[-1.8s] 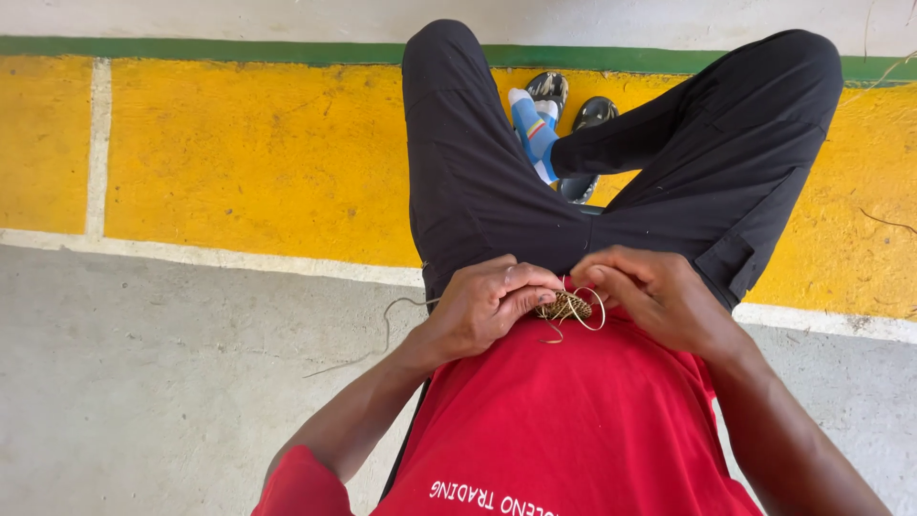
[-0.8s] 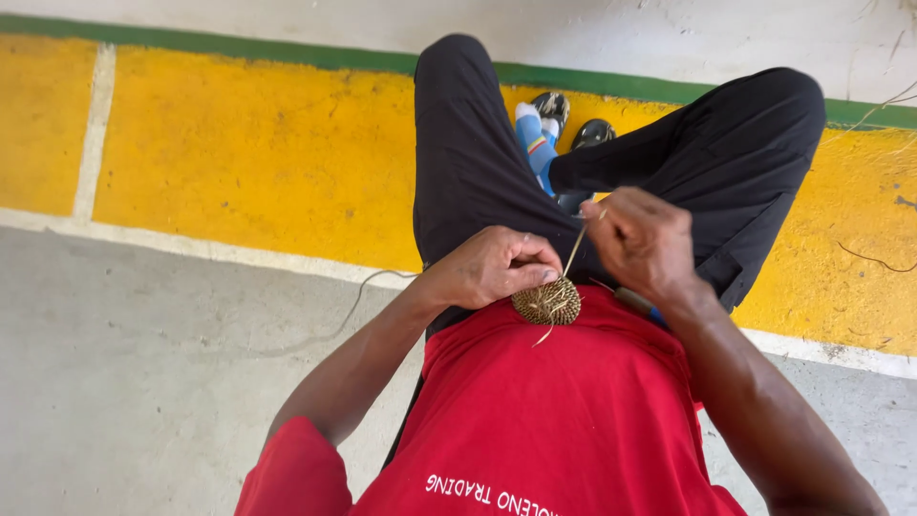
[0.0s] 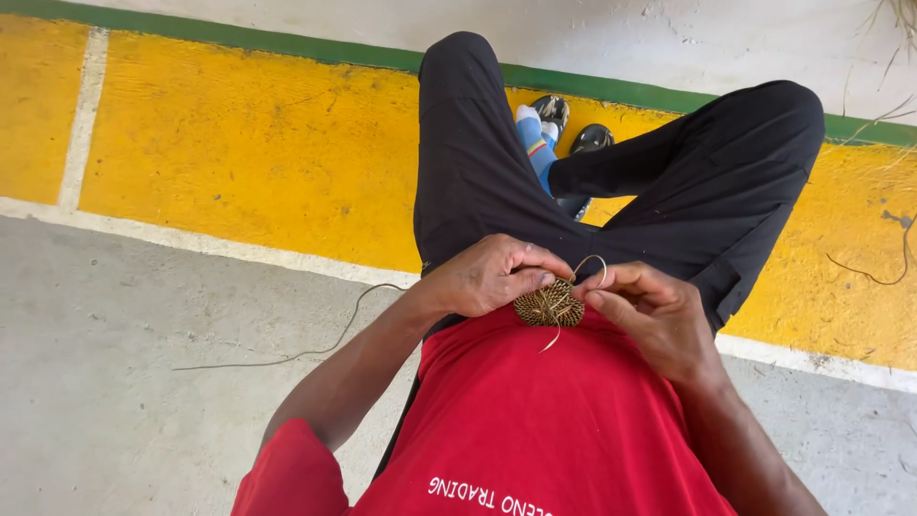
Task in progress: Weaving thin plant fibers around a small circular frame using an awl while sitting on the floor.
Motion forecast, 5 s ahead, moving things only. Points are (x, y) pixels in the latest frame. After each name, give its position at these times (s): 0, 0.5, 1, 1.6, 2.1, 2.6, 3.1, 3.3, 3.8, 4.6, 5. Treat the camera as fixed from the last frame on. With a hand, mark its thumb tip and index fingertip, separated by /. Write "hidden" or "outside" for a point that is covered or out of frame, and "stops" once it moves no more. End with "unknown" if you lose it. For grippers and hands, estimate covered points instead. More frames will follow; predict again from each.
right hand: (598, 298)/(595, 273) (586, 290)/(584, 276) (587, 279)/(572, 269) (574, 269)/(573, 269) (589, 242)/(619, 266) (593, 297)/(588, 285) (592, 291)/(588, 277) (582, 305)/(582, 288) (619, 220)/(611, 223) (591, 247)/(603, 262) (605, 310)/(598, 293)

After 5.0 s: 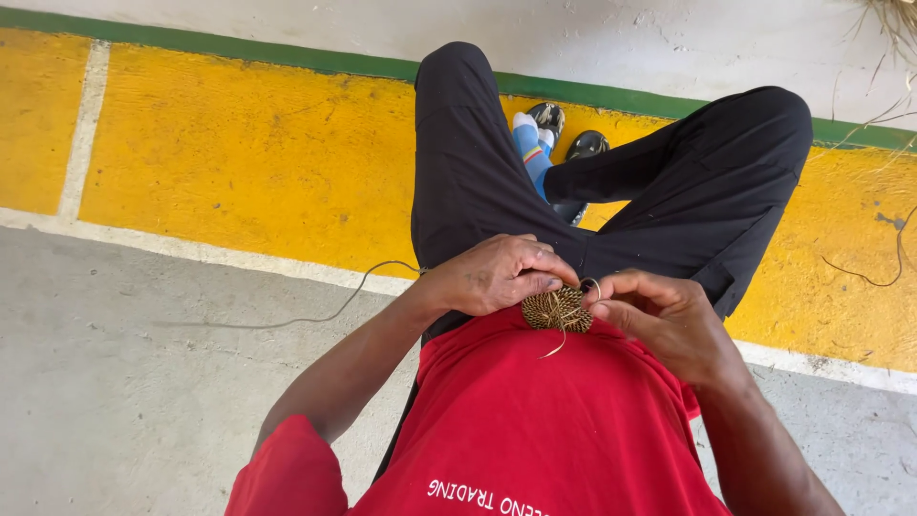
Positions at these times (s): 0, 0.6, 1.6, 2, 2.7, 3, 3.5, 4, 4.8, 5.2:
left hand: (562, 285)/(576, 283) (564, 287)/(580, 280) (564, 283)/(576, 274) (564, 291)/(581, 283) (573, 307)/(596, 299) (584, 294)/(587, 288) (581, 287)/(586, 285) (578, 284)/(593, 285) (576, 282)/(592, 277) (576, 282)/(590, 277)
right hand: (600, 309)/(593, 293) (588, 294)/(584, 286) (578, 295)/(583, 281) (591, 300)/(593, 289) (610, 280)/(602, 276) (599, 291)/(583, 275) (620, 265)/(612, 286) (619, 316)/(611, 309) (600, 296)/(593, 291) (593, 294)/(598, 289)

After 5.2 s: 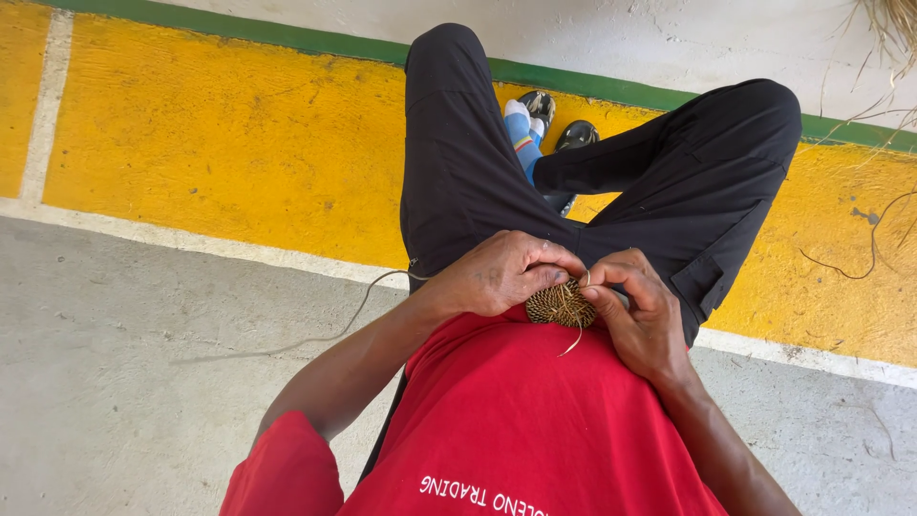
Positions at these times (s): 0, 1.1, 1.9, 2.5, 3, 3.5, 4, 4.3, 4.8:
small round woven fiber disc: (560, 302) (571, 309) (571, 309) (520, 278) (505, 283) (503, 284) (513, 280) (523, 281) (530, 284)
left hand: (569, 275)/(583, 269) (571, 297)/(592, 290) (568, 299)/(593, 291) (492, 277)/(515, 256) (494, 311)/(470, 308) (511, 295)/(477, 304) (509, 260)/(514, 257) (526, 264)/(527, 260) (535, 273)/(530, 271)
right hand: (585, 286)/(590, 281) (594, 288)/(583, 283) (611, 261)/(608, 254) (527, 287)/(529, 261) (531, 292)/(531, 279) (533, 297)/(531, 285) (543, 290)/(543, 281) (545, 253)/(530, 256) (569, 255)/(560, 273)

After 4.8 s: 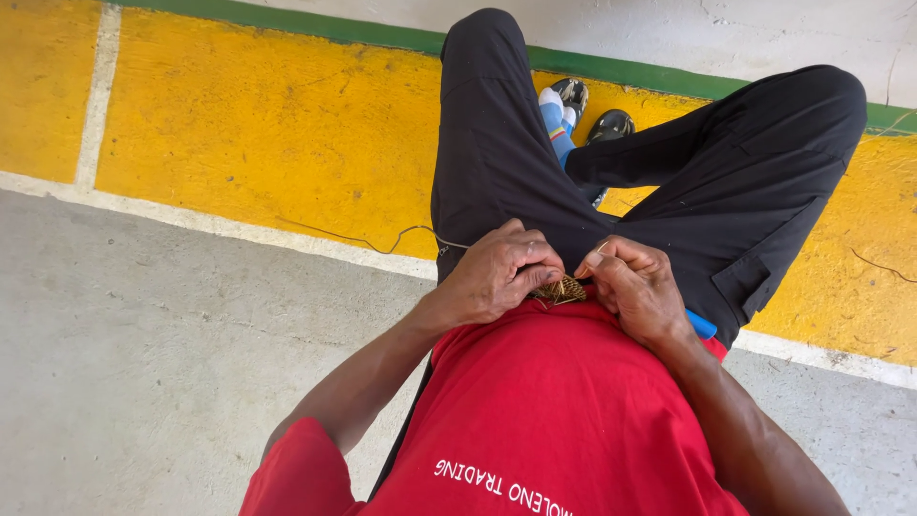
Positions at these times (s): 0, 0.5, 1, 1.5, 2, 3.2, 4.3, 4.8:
left hand: (562, 278)/(557, 275) (558, 269)/(570, 269) (563, 270)/(579, 268) (564, 272)/(580, 268) (566, 280)/(586, 276) (569, 280)/(561, 279) (544, 271)/(549, 258) (541, 292)/(537, 264)
right hand: (597, 259)/(587, 278) (580, 290)/(573, 279) (586, 284)/(589, 278) (585, 284)/(591, 281) (590, 262)/(568, 260) (582, 267)/(595, 281) (572, 278)/(561, 270) (566, 288)/(552, 279)

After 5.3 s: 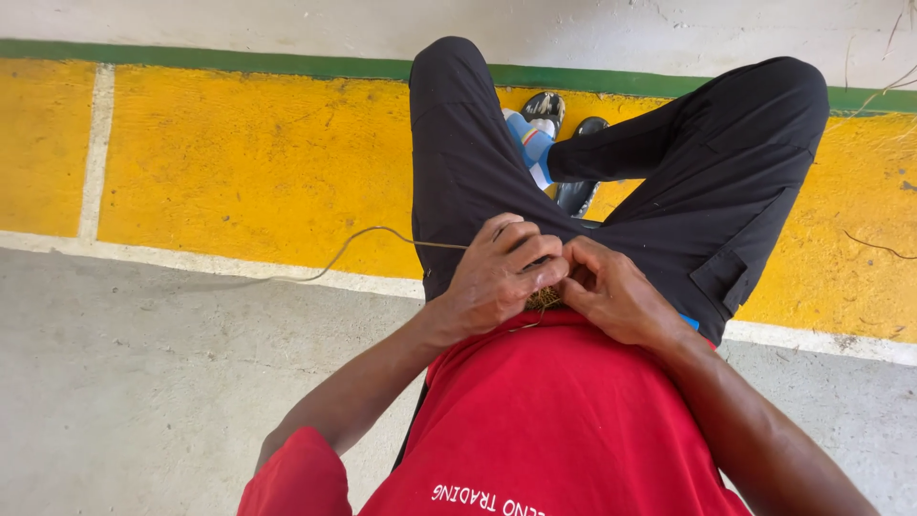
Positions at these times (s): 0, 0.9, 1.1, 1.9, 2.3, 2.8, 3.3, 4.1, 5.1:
small round woven fiber disc: (542, 295) (548, 286) (544, 282) (533, 267) (535, 271) (548, 249) (571, 226) (551, 184) (550, 205)
blue-handled awl: (688, 321) (688, 321) (688, 321) (591, 285) (580, 284) (581, 281) (587, 278) (571, 190) (562, 219)
left hand: (543, 273)/(559, 266) (556, 268)/(548, 269) (545, 264)/(533, 267) (541, 257)/(528, 247) (540, 261)/(527, 253) (549, 251)/(539, 240) (564, 246)/(559, 233) (545, 206)/(542, 189) (539, 222)/(538, 216)
right hand: (561, 279)/(563, 273) (568, 286)/(571, 279) (639, 278)/(641, 265) (572, 299)/(571, 263) (567, 298)/(565, 271) (572, 285)/(567, 262) (711, 114)/(695, 117) outside outside

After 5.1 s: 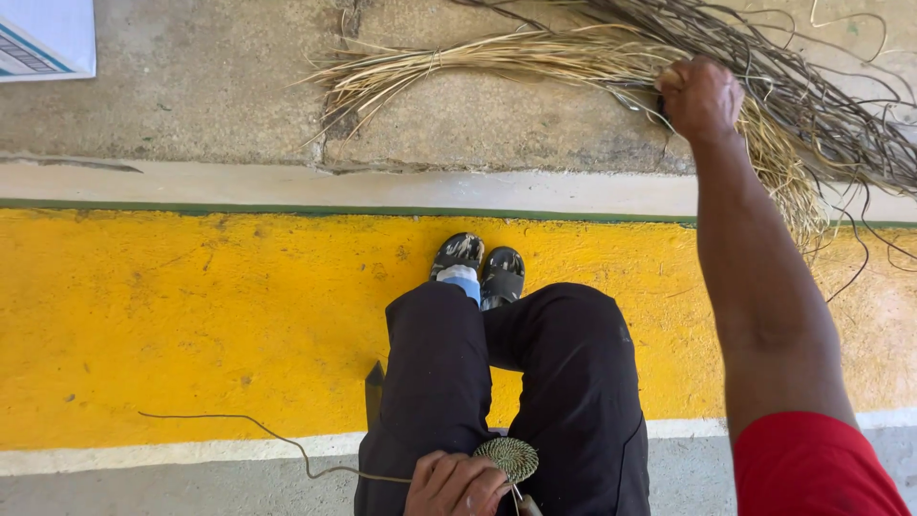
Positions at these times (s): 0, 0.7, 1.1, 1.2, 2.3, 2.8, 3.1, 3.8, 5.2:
small round woven fiber disc: (506, 459) (506, 466) (521, 482) (524, 489) (528, 514) stops
blue-handled awl: (527, 505) outside outside outside outside stops
small wooden-handled knife: hidden hidden hidden hidden hidden (770, 487) (630, 460) hidden (532, 160)
long pale fiber strand: hidden hidden hidden hidden (532, 430) (468, 501) outside outside (440, 486)
left hand: (500, 485)/(496, 473) (507, 491)/(501, 476) (517, 504)/(512, 487) (527, 511)/(518, 488) (438, 301)/(448, 302) (475, 339)/(480, 340) (540, 410)/(536, 397) (554, 471)/(555, 467) (490, 420)/(499, 411)
right hand: (669, 85)/(664, 90) (774, 103)/(775, 109) unknown

